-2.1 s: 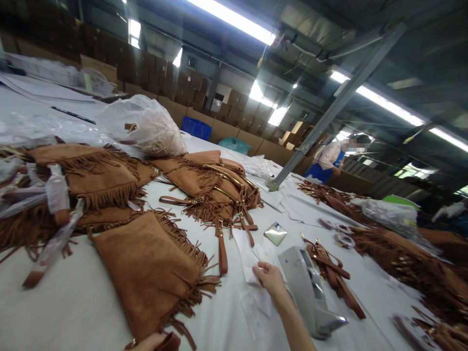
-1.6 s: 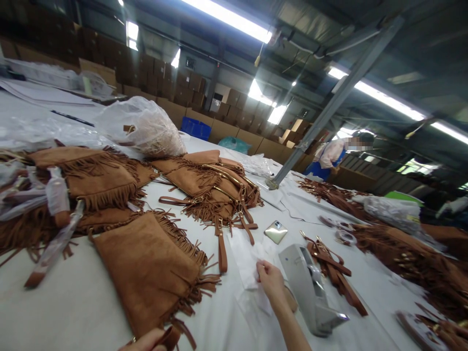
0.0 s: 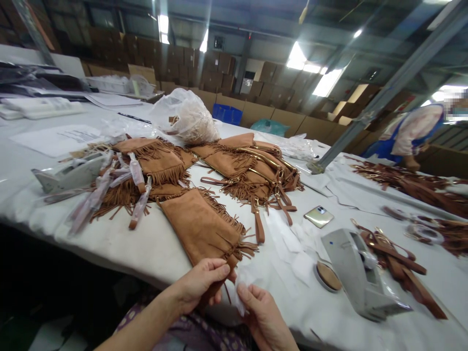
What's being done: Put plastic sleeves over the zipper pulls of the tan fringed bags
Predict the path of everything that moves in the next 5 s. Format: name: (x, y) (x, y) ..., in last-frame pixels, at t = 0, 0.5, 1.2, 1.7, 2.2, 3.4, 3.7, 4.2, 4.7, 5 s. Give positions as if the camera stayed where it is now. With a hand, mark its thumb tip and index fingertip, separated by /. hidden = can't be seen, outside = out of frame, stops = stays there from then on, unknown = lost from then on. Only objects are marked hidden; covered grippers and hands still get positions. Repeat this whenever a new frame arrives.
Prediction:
long clear plastic sleeve: (240, 294) (240, 303) (245, 287) (237, 282) (259, 279) (214, 320) (203, 320) (165, 314) (171, 309) (182, 303)
left hand: (233, 263)/(236, 279) (234, 264)/(233, 280) (235, 290)/(230, 308) (233, 282)/(224, 300) (238, 282)/(237, 298) (199, 290)/(208, 294) (195, 284)/(203, 284) (170, 319)/(167, 330) (177, 299)/(174, 320) (188, 284)/(185, 301)
right hand: (240, 284)/(234, 297) (240, 285)/(236, 299) (249, 271)/(247, 273) (242, 272)/(237, 282) (236, 283)/(238, 275) (209, 307)/(203, 292) (207, 300)/(202, 287) (197, 300)/(195, 290) (199, 273)/(198, 281) (203, 271)/(204, 279)

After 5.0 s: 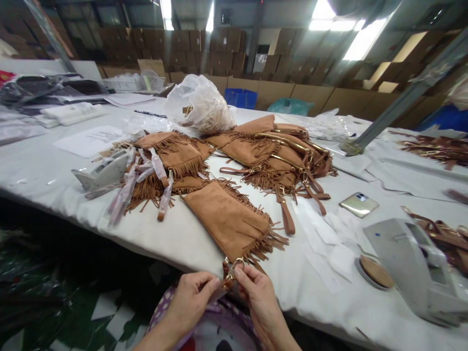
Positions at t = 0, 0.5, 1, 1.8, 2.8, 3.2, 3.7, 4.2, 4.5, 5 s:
long clear plastic sleeve: (215, 295) (215, 297) (206, 309) (215, 300) (222, 289) (222, 290) (193, 322) (194, 325) (195, 328) (209, 304)
left hand: (219, 278)/(218, 294) (217, 276)/(216, 290) (204, 320)/(199, 328) (219, 290)/(220, 315) (224, 276)/(226, 295) (228, 270)/(224, 289) (228, 264)/(228, 282) (218, 285)/(215, 299) (219, 290)/(218, 299) (218, 282)/(217, 293)
right hand: (234, 266)/(234, 273) (229, 271)/(227, 278) (236, 266)/(233, 279) (237, 266)/(234, 284) (230, 274)/(230, 269) (236, 273)/(229, 276) (225, 275)/(227, 297) (229, 266)/(222, 287) (219, 279)/(219, 297) (216, 278)/(219, 296)

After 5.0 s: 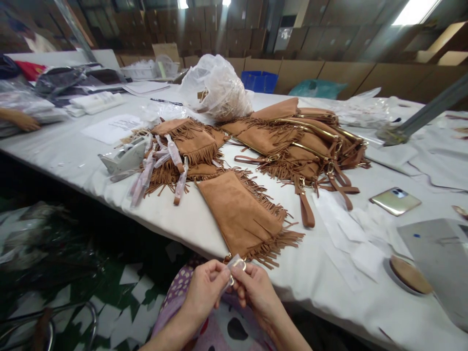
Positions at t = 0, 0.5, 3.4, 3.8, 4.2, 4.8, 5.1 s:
long clear plastic sleeve: (223, 286) (234, 275) (244, 277) (238, 282) (237, 279) (229, 281) (230, 281)
left hand: (232, 267)/(231, 277) (231, 287)/(242, 279) (248, 283)/(238, 297) (238, 284)/(241, 294) (237, 285)/(242, 294) (233, 278)/(235, 269) (235, 268)/(233, 278)
right hand: (231, 263)/(233, 280) (240, 258)/(235, 274) (435, 348)/(425, 349) (249, 284)/(250, 299) (236, 275)/(240, 292) stops

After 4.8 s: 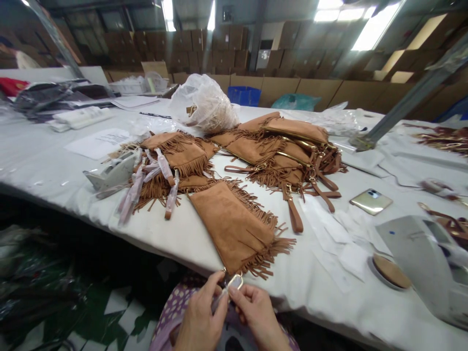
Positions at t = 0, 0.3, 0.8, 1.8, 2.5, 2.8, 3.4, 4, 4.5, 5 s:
long clear plastic sleeve: (223, 295) (224, 295) (234, 292) (222, 320) (232, 313) (249, 295) (254, 286) (254, 287) (254, 286) (252, 290)
short clear plastic sleeve: hidden hidden hidden hidden (362, 265) (362, 265) (362, 265) (366, 264) (365, 269) (311, 273)
left hand: (227, 291)/(229, 281) (228, 281)/(227, 292) (235, 291)/(229, 298) (210, 279)/(207, 280) (239, 278)/(243, 260) (249, 279)/(260, 263) (254, 256)/(251, 260) (257, 256)/(253, 261) (253, 257)/(251, 261) (255, 255)/(255, 259)
right hand: (231, 284)/(238, 303) (233, 286)/(236, 305) (234, 286)/(228, 281) (249, 287)/(247, 278) (242, 271)/(236, 270) (262, 267)/(252, 275) (407, 278)/(402, 275) (363, 276)/(363, 279) (338, 283)/(331, 269) (305, 263)/(306, 280)

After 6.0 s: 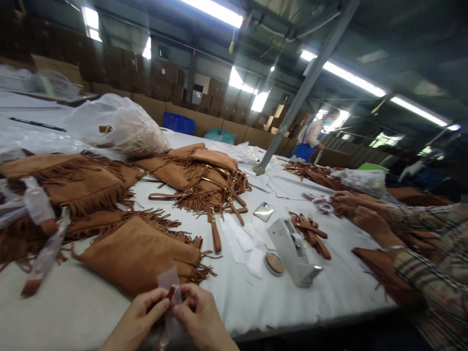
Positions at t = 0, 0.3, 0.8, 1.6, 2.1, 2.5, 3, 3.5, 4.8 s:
long clear plastic sleeve: (162, 340) outside outside outside outside outside outside outside outside
short clear plastic sleeve: (170, 295) (171, 303) (195, 276) (191, 271) (184, 280) (187, 276) (183, 282) (171, 301) (189, 288)
left hand: (175, 299)/(179, 308) (174, 298)/(178, 305) (169, 294)/(170, 309) (172, 297)/(173, 313) (162, 284)/(169, 290) (166, 293)/(168, 309) (164, 287)/(169, 297) (171, 291)/(167, 306) (160, 299)/(170, 291)
right hand: (178, 309)/(173, 300) (173, 326)/(178, 331) (189, 281)/(187, 287) (188, 276)/(185, 287) (181, 282)/(178, 292) (186, 274)/(183, 288) (181, 280)/(181, 301) (168, 300)/(171, 323) (186, 280)/(187, 293)

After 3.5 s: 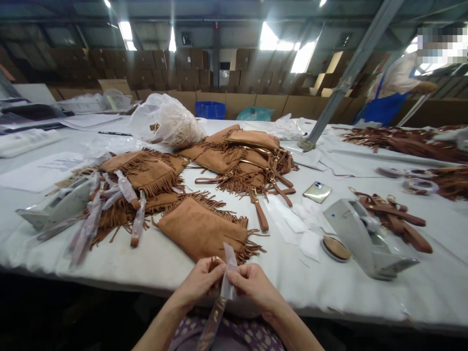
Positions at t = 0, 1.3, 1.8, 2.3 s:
long clear plastic sleeve: (212, 326) (219, 318) (227, 298) (227, 298)
short clear plastic sleeve: (229, 271) (242, 261) (248, 252) (252, 245)
left hand: (227, 263)/(224, 274) (219, 268)/(225, 263) (234, 267)/(238, 266) (233, 259)/(236, 268)
right hand: (226, 270)/(231, 288) (239, 256)/(240, 267) (248, 249)/(248, 256) (253, 244)/(250, 252)

